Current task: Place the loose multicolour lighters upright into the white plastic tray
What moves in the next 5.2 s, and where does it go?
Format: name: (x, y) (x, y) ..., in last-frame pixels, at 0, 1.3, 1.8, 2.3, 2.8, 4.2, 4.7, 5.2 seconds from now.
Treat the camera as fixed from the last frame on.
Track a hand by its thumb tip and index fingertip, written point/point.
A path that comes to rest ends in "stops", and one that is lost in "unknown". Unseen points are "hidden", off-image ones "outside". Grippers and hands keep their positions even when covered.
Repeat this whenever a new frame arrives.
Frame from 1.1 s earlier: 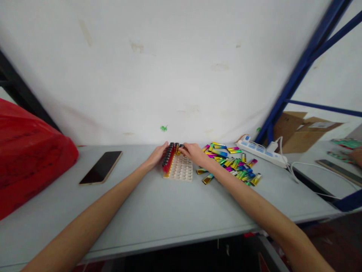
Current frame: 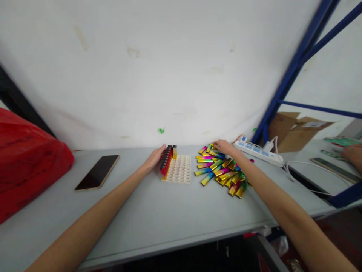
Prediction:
gold metallic lighter: (213, 145) (192, 157) (191, 159) (191, 159) (186, 160) (175, 155) stops
gold metallic lighter: hidden hidden hidden hidden hidden (227, 175) (225, 173) (215, 146)
right hand: (215, 145)/(213, 145) (185, 156)/(195, 164) (186, 159)/(194, 166) (186, 160)/(194, 167) (181, 155)/(187, 162) (233, 175)/(230, 173) (231, 175)/(231, 171) (215, 138)/(213, 139)

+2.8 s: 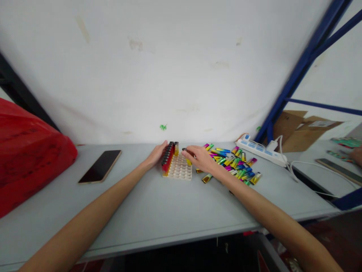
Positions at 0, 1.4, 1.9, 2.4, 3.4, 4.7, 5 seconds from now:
gold metallic lighter: (187, 157) (176, 152) (176, 152) (176, 152) (176, 152) hidden hidden
gold metallic lighter: hidden (229, 173) (227, 170) (218, 143) (187, 158) (179, 154) (177, 155)
right hand: (183, 152)/(189, 158) (235, 173)/(232, 171) (232, 173)/(233, 169) (218, 136)/(215, 136) (182, 158)/(190, 166) (180, 154)/(182, 158) (176, 155)/(179, 156)

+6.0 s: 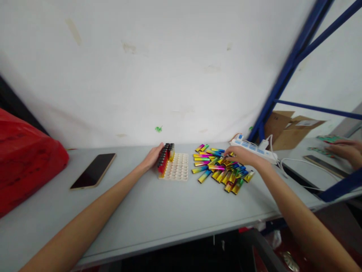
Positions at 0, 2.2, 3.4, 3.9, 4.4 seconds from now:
gold metallic lighter: (222, 159) (182, 157) (171, 157) stops
right hand: (226, 158)/(224, 157) (180, 153)/(179, 160) (199, 154)/(200, 157) (227, 174)/(225, 174) (224, 173)/(224, 173)

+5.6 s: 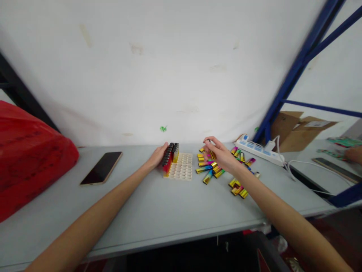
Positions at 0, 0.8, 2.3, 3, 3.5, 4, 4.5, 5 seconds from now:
gold metallic lighter: (212, 153) (191, 161) (175, 160) stops
gold metallic lighter: hidden hidden hidden hidden (226, 175) (223, 158) (186, 153) (189, 160)
right hand: (206, 143)/(205, 144) (188, 154)/(192, 164) (185, 161)/(186, 162) (237, 179)/(232, 176) (229, 175)/(226, 175) (227, 161)/(224, 160) (184, 148)/(186, 155) (184, 157)/(192, 167)

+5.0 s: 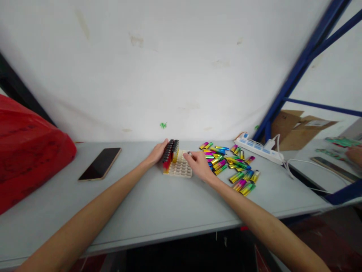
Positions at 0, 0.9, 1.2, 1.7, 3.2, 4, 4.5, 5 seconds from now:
gold metallic lighter: (189, 156) (178, 158) (174, 159) stops
gold metallic lighter: hidden hidden hidden hidden (220, 156) (195, 148) (190, 156) (192, 158)
right hand: (184, 153)/(193, 163) (178, 157)/(182, 162) (173, 160)/(177, 159) (195, 145)/(197, 149) (226, 158)/(227, 155) (194, 147)/(191, 145) (183, 155)/(189, 162) (187, 157)/(194, 165)

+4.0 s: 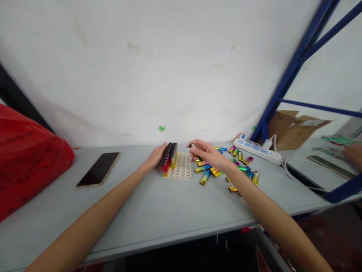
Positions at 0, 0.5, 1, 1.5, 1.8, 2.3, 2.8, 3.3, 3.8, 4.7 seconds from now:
gold metallic lighter: (193, 151) (188, 159) (191, 161) (190, 162) (190, 162) (190, 162) (187, 161) (173, 164) stops
right hand: (193, 150)/(189, 148) (182, 158)/(188, 165) (186, 160)/(193, 168) (185, 162)/(191, 169) (181, 161)/(192, 168) (183, 161)/(190, 168) (179, 160)/(185, 166) (170, 167)/(176, 166) (206, 150)/(206, 154) (235, 154)/(238, 152)

